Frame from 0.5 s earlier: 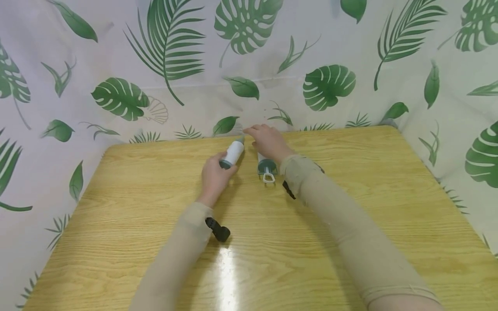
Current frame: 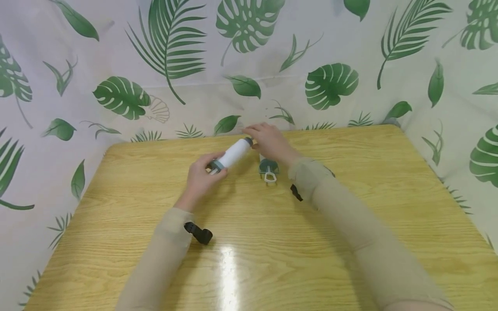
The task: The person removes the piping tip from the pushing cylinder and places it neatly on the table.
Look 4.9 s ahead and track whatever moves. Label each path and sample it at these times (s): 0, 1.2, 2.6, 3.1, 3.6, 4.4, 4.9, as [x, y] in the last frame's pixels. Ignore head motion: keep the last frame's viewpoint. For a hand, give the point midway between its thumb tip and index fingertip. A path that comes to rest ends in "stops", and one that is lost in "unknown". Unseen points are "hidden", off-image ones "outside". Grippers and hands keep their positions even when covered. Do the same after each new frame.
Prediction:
white piping cylinder with plunger: [232, 155] [243, 177] [254, 192] stops
teal piping tip: hidden [280, 169] [291, 186] [291, 189] stops
teal screw ring: [248, 142] [270, 171] [282, 187] [279, 190] stops
left hand: [236, 161] [241, 178] [249, 192] stops
right hand: [255, 142] [274, 171] [286, 187] stops

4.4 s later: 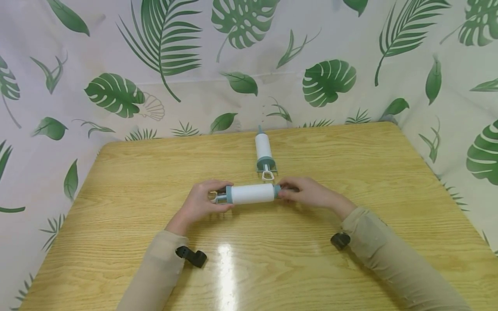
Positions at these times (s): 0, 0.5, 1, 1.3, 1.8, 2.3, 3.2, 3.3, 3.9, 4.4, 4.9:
left hand: [243, 193] [242, 192] [242, 193] [242, 192] [242, 193] [241, 193] [239, 192] [239, 192] [240, 190] [249, 187] [269, 192]

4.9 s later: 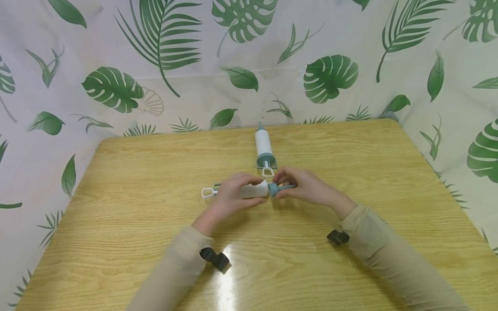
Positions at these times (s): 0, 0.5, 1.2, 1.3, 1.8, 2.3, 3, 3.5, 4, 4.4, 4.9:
teal piping tip: [286, 187] [283, 188] [276, 188] [276, 188] [275, 190] [262, 192] [263, 192] [269, 190] [277, 187] [288, 185] [292, 185]
teal screw ring: [273, 189] [270, 190] [265, 188] [265, 188] [268, 190] [269, 191] [272, 189] [279, 187] [295, 181] [306, 181] [310, 185]
left hand: [269, 188] [274, 189] [269, 187] [269, 187] [272, 189] [273, 189] [274, 188] [271, 188] [279, 185] [289, 183] [296, 184]
right hand: [280, 187] [279, 188] [286, 187] [286, 188] [282, 188] [279, 188] [280, 187] [286, 186] [299, 181] [309, 179] [313, 183]

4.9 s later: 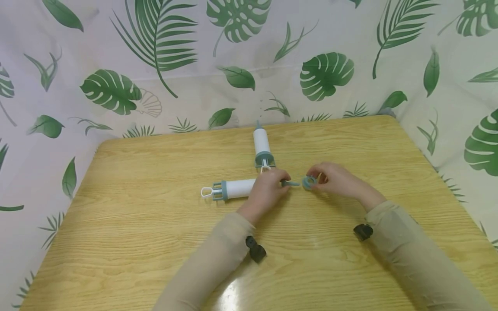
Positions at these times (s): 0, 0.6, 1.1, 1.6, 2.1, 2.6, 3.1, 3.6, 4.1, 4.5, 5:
white piping cylinder with plunger: [262, 146] [262, 146] [262, 146] [262, 146] [262, 146] [263, 145] [263, 145] [268, 148] [272, 142] [269, 142] [262, 149]
teal piping tip: [258, 124] [258, 124] [258, 124] [258, 124] [258, 124] [258, 124] hidden hidden hidden hidden [289, 140]
teal screw ring: [259, 129] [259, 129] [259, 129] [259, 129] [259, 129] [259, 129] hidden hidden hidden [284, 129] [283, 141]
left hand: [294, 181] [294, 183] [293, 182] [285, 170] [276, 155] [276, 150] [274, 153] [276, 158] [277, 152] [270, 149] [258, 152]
right hand: [311, 180] [309, 182] [310, 181] [311, 179] [296, 158] [275, 134] [266, 132] [272, 135] [282, 131] [286, 135] [286, 146]

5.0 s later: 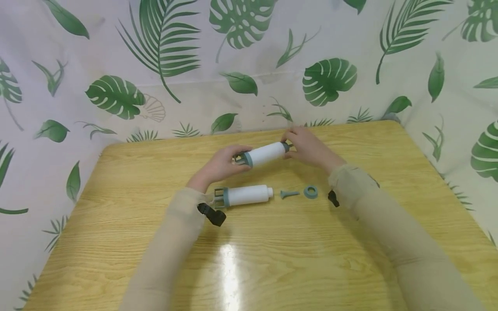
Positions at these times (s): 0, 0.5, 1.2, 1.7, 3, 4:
white piping cylinder with plunger: [264, 155] [255, 160] [245, 162] stops
teal piping tip: [291, 145] [290, 155] [282, 157] stops
teal screw ring: [286, 147] [281, 156] [271, 158] stops
left hand: [260, 158] [250, 161] [243, 164] stops
right hand: [288, 151] [284, 160] [276, 160] stops

